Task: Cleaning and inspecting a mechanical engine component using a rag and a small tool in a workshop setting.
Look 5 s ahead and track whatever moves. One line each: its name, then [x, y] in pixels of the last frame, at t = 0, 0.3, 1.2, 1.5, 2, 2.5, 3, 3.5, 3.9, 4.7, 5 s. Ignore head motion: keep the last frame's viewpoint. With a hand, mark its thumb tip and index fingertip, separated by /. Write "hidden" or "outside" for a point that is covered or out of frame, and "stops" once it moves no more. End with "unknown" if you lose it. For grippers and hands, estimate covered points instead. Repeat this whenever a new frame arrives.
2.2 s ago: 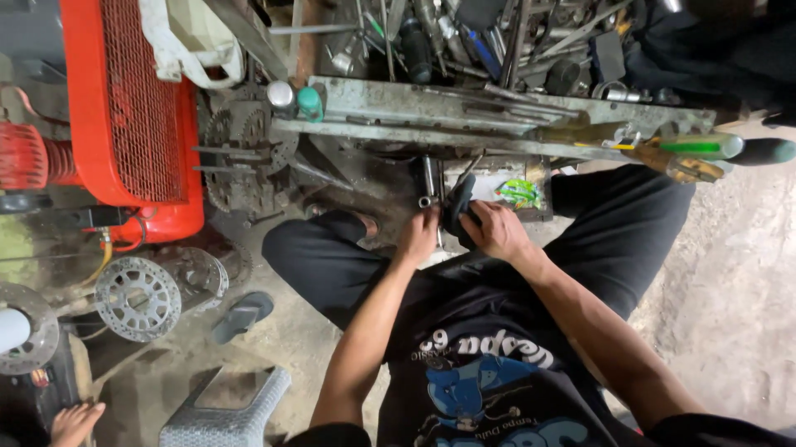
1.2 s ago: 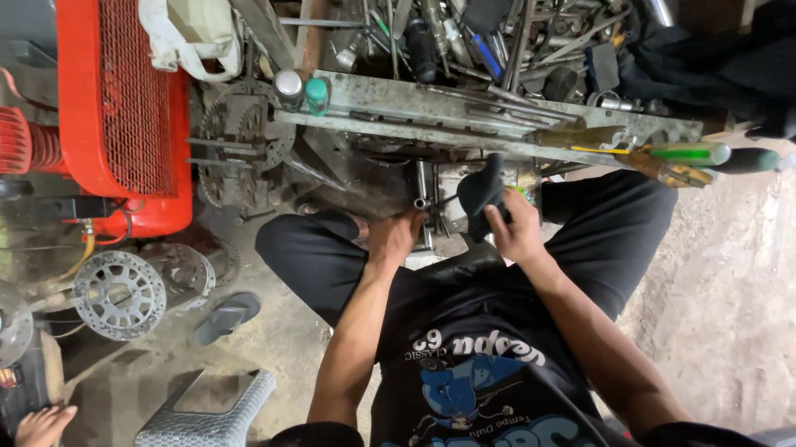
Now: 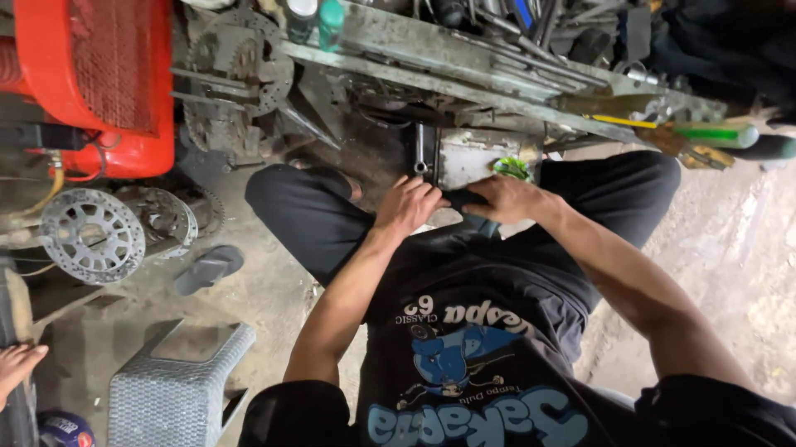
dark blue-grey rag: [470, 205] [475, 205] [460, 200] [463, 201] [470, 210] [463, 204] [461, 189] [460, 196] [457, 197] [461, 206] [465, 203]
metal T-handle wrench: [444, 197] [444, 170] [446, 165] [453, 165] [456, 166] [450, 164] [447, 163] [447, 173] [451, 168] [447, 166] [443, 162]
left hand: [447, 201]/[436, 194] [434, 178]/[412, 157] [450, 193]/[441, 199] [453, 184]/[444, 188] [445, 177]/[446, 176] [442, 173]/[431, 173] [443, 178]/[433, 176] [442, 178]/[431, 177] [444, 180]/[432, 178] [436, 172]/[425, 171] [437, 179]/[428, 175]
right hand: [467, 209]/[466, 197] [474, 201]/[482, 199] [465, 189]/[463, 190] [467, 188]/[462, 196] [478, 180]/[461, 187] [463, 190]/[476, 204] [456, 189]/[458, 180] [468, 172]/[459, 184] [468, 169]/[458, 178] [468, 184]/[454, 196] [471, 173]/[454, 186]

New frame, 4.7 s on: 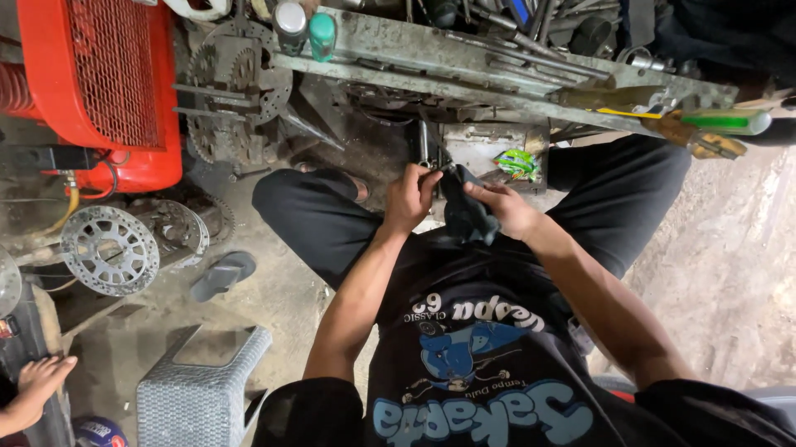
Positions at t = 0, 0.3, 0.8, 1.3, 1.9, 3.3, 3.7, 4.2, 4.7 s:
dark blue-grey rag: [465, 206] [470, 203] [468, 205] [473, 179] [490, 169] [465, 175] [460, 174] [441, 181] [443, 183]
metal T-handle wrench: [449, 166] [446, 163] [440, 161] [439, 156] [435, 157] [428, 167] [428, 166] [418, 170] [420, 171]
left hand: [438, 173]/[427, 173] [439, 180]/[430, 177] [438, 180]/[434, 170] [434, 176]/[429, 167] [427, 172]/[421, 169] [416, 183]/[413, 177] [419, 183]/[417, 176] [423, 186]/[423, 189] [421, 182]/[422, 191]
right hand: [471, 184]/[458, 196] [474, 172]/[458, 186] [477, 173]/[459, 182] [480, 181]/[489, 195] [488, 181]/[506, 180] [459, 185]/[484, 190] [457, 180]/[480, 183] [437, 190]/[446, 177] [440, 179]/[450, 177]

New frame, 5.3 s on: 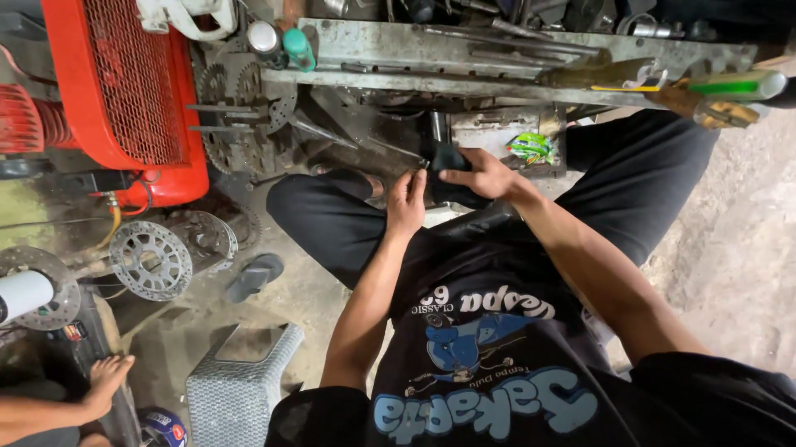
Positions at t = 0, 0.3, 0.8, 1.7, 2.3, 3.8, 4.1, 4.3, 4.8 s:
dark blue-grey rag: [451, 173] [450, 173] [451, 177] [512, 156] [474, 185] [484, 156] [474, 153] [470, 174] [493, 162]
right hand: [444, 169]/[442, 167] [444, 171]/[451, 172] [445, 163]/[455, 176] [514, 150]/[509, 156] [473, 160]/[453, 174] [500, 137]/[487, 132] [478, 145]/[477, 132] [457, 160]/[465, 146] [500, 137]/[496, 132]

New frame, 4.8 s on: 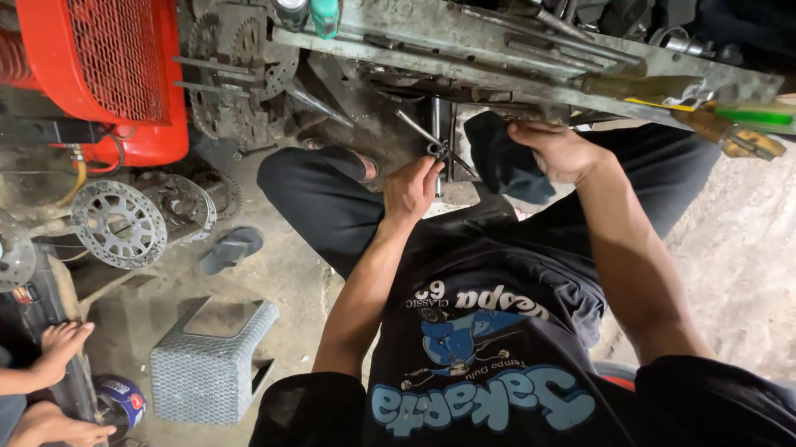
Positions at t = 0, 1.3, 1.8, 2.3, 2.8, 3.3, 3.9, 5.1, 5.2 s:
dark blue-grey rag: [504, 159] [462, 181] [461, 183] [461, 205] [465, 202] [463, 191] [460, 197] [466, 149] [463, 156]
metal T-handle wrench: [438, 147] [441, 149] [445, 186] [424, 181] [447, 180] [463, 145] [454, 141] [432, 172] [431, 177]
left hand: [441, 164]/[433, 162] [447, 170]/[445, 172] [456, 188]/[451, 183] [471, 188]/[470, 181] [439, 155]/[449, 152] [456, 156]/[448, 154] [450, 156]/[437, 163] [419, 188]/[410, 195] [420, 188]/[411, 193]
right hand: [515, 134]/[509, 128] [455, 184]/[457, 155] [456, 182]/[455, 154] [458, 190]/[460, 172] [459, 200]/[462, 184] [465, 170]/[455, 174] [464, 176]/[460, 180] [460, 182]/[475, 143] [453, 181]/[462, 151]

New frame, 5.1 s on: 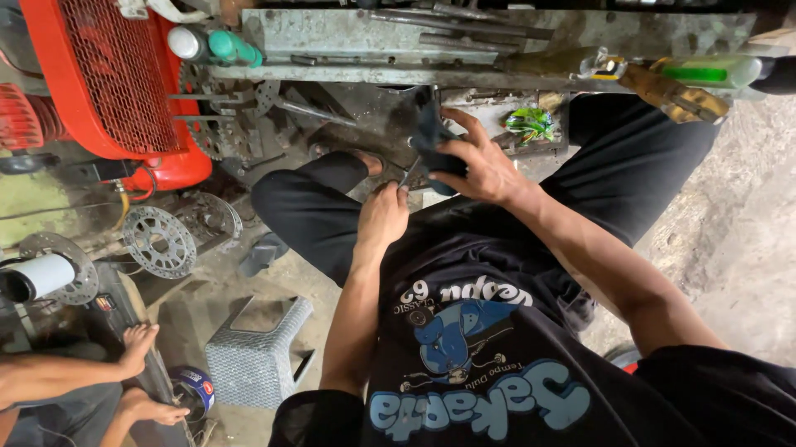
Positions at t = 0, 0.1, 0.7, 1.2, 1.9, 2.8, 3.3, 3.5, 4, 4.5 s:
dark blue-grey rag: [434, 147] [429, 154] [424, 172] [444, 193] [429, 178] [446, 173] [434, 175] [434, 183] [433, 167] [428, 170]
metal T-handle wrench: [410, 171] [408, 177] [412, 186] [418, 189] [412, 180] [425, 158] [422, 158] [420, 148] [400, 158] [407, 150]
left hand: [405, 187]/[399, 194] [405, 187]/[400, 192] [412, 188]/[403, 193] [416, 199]/[409, 199] [412, 185]/[402, 192] [435, 194]/[427, 192] [442, 162]/[419, 164] [424, 141]/[414, 145] [397, 133]/[395, 133] [414, 130]/[416, 128]
right hand: [435, 179]/[439, 140] [425, 180]/[424, 150] [428, 190]/[411, 161] [434, 197]/[435, 174] [434, 191]/[427, 163] [437, 174]/[440, 156] [436, 175]/[431, 150] [429, 184]/[428, 157] [428, 171]/[435, 144] [428, 176]/[437, 153]

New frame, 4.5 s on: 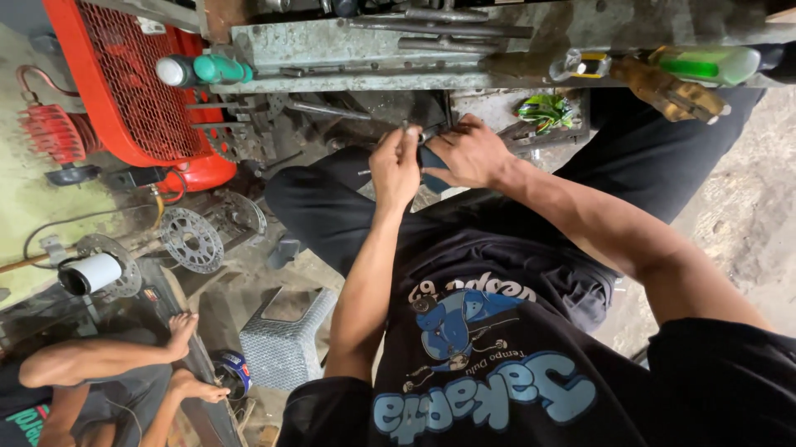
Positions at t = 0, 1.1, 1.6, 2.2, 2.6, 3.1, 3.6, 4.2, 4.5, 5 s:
dark blue-grey rag: [433, 169] [422, 176] [425, 166] [417, 193] [421, 170] [418, 166] [411, 165] [417, 167] [411, 173] [417, 166]
metal T-handle wrench: [409, 150] [360, 143] [331, 164] [359, 160] [356, 158] [329, 160] [348, 176] [360, 178] [345, 173] [363, 177]
left hand: [414, 131]/[417, 128] [377, 147]/[387, 149] [341, 169]/[352, 168] [363, 168]/[376, 168] [363, 169]/[371, 169] [349, 163]/[353, 158] [368, 173]/[365, 166] [377, 173]/[374, 167] [362, 170]/[359, 164] [379, 172]/[378, 164]
right hand: [432, 175]/[442, 151] [414, 179]/[429, 167] [427, 170]/[423, 144] [412, 195]/[402, 167] [416, 179]/[410, 151] [417, 170]/[415, 135] [415, 175]/[418, 132] [415, 174]/[411, 155] [418, 185]/[405, 166] [417, 178]/[406, 160]

